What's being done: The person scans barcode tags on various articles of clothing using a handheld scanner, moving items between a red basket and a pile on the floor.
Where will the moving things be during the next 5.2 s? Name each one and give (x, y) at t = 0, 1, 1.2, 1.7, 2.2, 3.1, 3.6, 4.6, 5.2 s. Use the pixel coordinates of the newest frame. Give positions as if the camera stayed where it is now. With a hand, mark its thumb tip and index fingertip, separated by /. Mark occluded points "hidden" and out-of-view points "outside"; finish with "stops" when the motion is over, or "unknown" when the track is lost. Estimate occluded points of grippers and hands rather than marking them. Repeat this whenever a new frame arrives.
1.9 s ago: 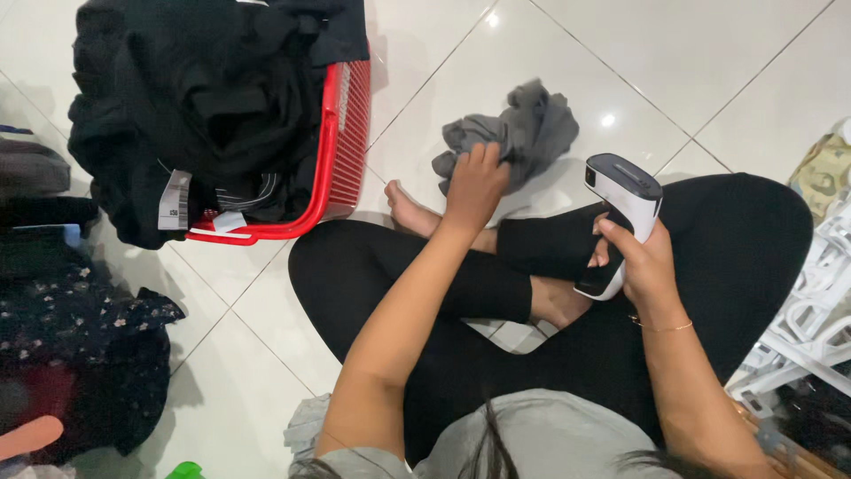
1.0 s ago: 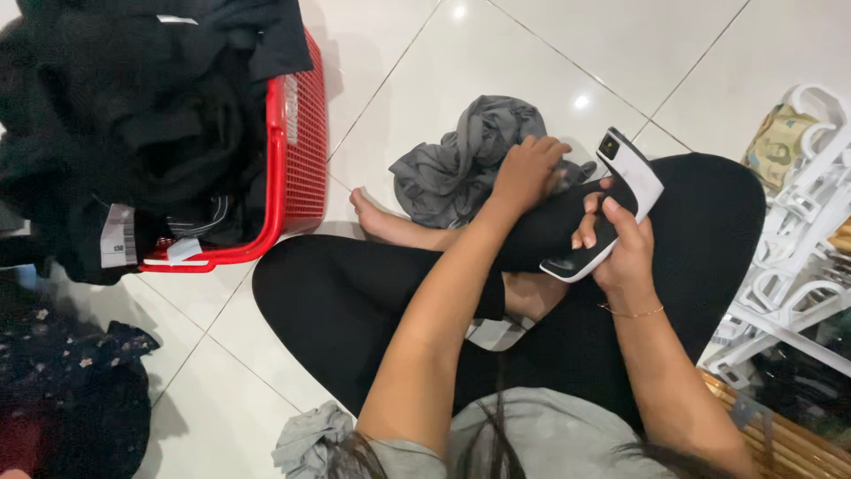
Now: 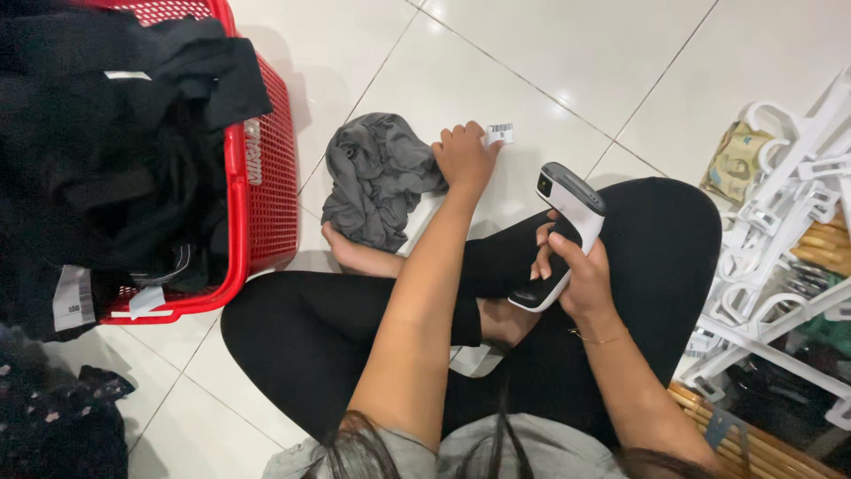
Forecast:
handheld barcode scanner: (569, 220) (449, 245) (445, 243) (450, 239) (457, 239) (478, 237) stops
gray garment with tag: (376, 177) (361, 168) (360, 167) (358, 169) (359, 170) (379, 176) (394, 178) (50, 201) (50, 201)
bundle of black clothes: (113, 160) (113, 160) (113, 160) (113, 160) (113, 160) (113, 160) (113, 160) (113, 160) (168, 217)
left hand: (501, 148)/(482, 138) (406, 202)/(386, 175) (401, 200)/(377, 171) (402, 202)/(377, 172) (400, 201)/(379, 172) (407, 188)/(350, 153) (399, 203)/(379, 166) outside (30, 282)/(36, 288)
right hand: (553, 243)/(550, 221) (441, 287)/(464, 250) (438, 287)/(461, 247) (449, 283)/(469, 247) (454, 283)/(474, 245) (464, 280)/(488, 245) (461, 279)/(484, 256) (472, 273)/(488, 263) (473, 271)/(487, 262)

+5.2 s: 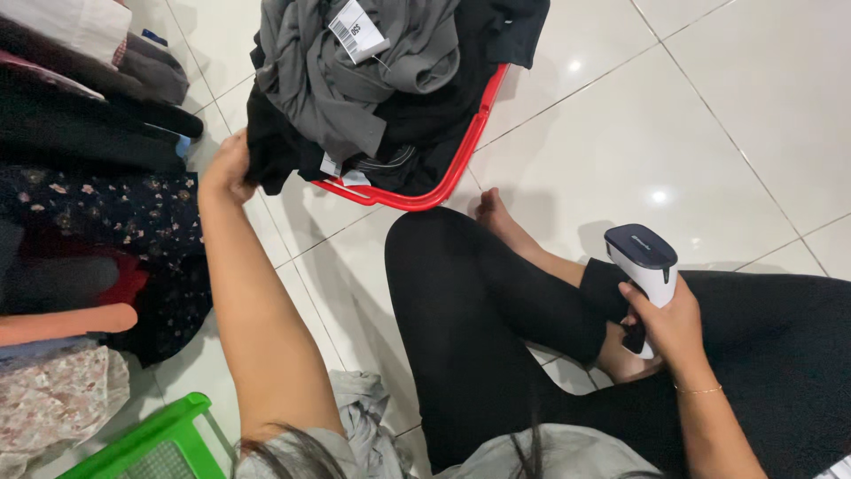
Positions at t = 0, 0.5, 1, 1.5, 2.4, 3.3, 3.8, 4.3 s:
handheld barcode scanner: (644, 263) (636, 265) (636, 263) (636, 264) (623, 291) outside outside outside
red plastic basket: (399, 113) (399, 113) (394, 103) (424, 92) outside (668, 111) (675, 88) (731, 25)
bundle of black clothes: (406, 122) (413, 138) (774, 276) stops
left hand: (268, 124)/(267, 132) (290, 126)/(296, 134) (290, 112)/(281, 128) (322, 96)/(305, 110) (496, 95)/(522, 48) (588, 244)/(601, 242) (618, 214)/(623, 218) (675, 190)/(658, 213)
right hand: (627, 295)/(642, 294) (621, 294)/(637, 291) (618, 297)/(635, 296) (615, 297)/(635, 296) (608, 320)/(619, 286) outside outside outside

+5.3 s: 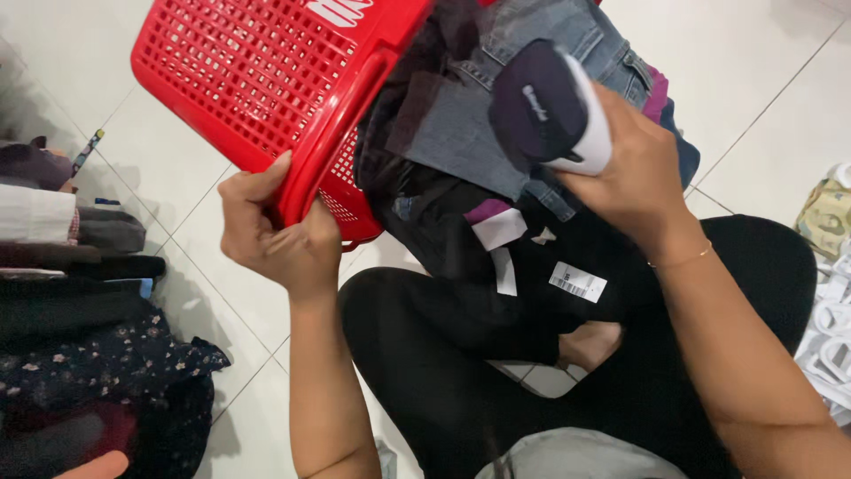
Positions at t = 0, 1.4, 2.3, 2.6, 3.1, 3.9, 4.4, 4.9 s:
handheld barcode scanner: (551, 110) (556, 182) (578, 213) (658, 199) (663, 193) (659, 194) (659, 192) (580, 273)
red plastic basket: (279, 87) (278, 187) stops
small black garment with tag: (445, 239) (445, 239) (479, 160) (465, 161) (457, 153) (465, 164) (466, 175) (461, 174)
light blue jeans: (492, 106) (492, 106) (461, 98) (459, 96) (433, 106) stops
left hand: (306, 194)/(284, 175) (203, 272)/(190, 285) (502, 160)/(472, 109) (461, 149)/(448, 117) (421, 185)/(417, 170) (483, 233)/(496, 232) (464, 248)/(506, 245) (468, 226)/(511, 210)
right hand: (540, 174)/(570, 93) (559, 221)/(574, 172) (567, 250)/(584, 227) (627, 226)/(631, 198) (643, 213)/(646, 196) (638, 211)/(641, 194) (632, 218)/(637, 198) (559, 330)/(574, 305)

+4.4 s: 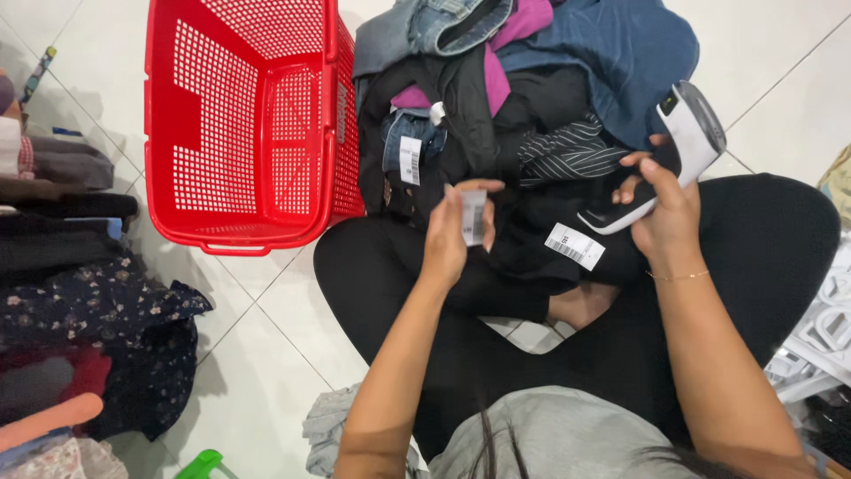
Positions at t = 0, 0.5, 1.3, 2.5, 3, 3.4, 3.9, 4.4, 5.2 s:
handheld barcode scanner: (681, 144) (582, 232) (560, 255) (568, 255) (571, 245) (587, 244) (610, 223) (612, 223) (624, 215)
small black garment with tag: (463, 113) (460, 111) (460, 107) (464, 102) (406, 104) (441, 99) (442, 172) (430, 160) (338, 147)
left hand: (455, 199)/(503, 197) (461, 174)/(511, 158) (460, 172)/(502, 149) (441, 170)/(476, 147) (412, 145)/(381, 152) (420, 136)/(412, 154) (465, 264)/(434, 247) (485, 245)/(460, 225) (343, 209)/(285, 135)
right hand: (646, 173)/(654, 151) (553, 293)/(571, 267) (543, 312)/(561, 277) (551, 307)/(569, 272) (552, 293)/(575, 258) (572, 290)/(588, 252) (588, 268)/(605, 259) (594, 258)/(602, 255) (605, 241)/(606, 227)

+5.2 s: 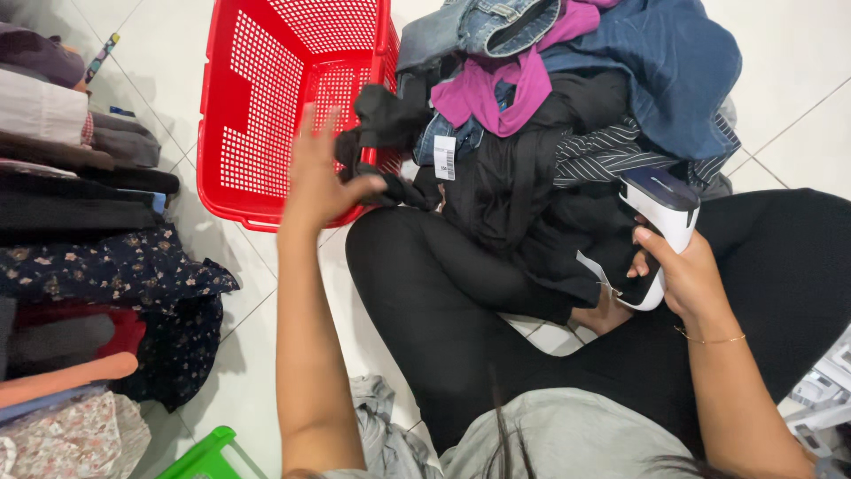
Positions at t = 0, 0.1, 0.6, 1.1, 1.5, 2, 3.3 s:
small black garment with tag: (383, 133) (387, 131) (385, 114) (250, 117) (324, 142) (332, 129) hidden
left hand: (383, 193)/(335, 117) (397, 226)/(385, 131) (383, 136)/(392, 122) (127, 85)/(143, 59) (307, 133)/(298, 118) (380, 184)/(379, 142) unknown

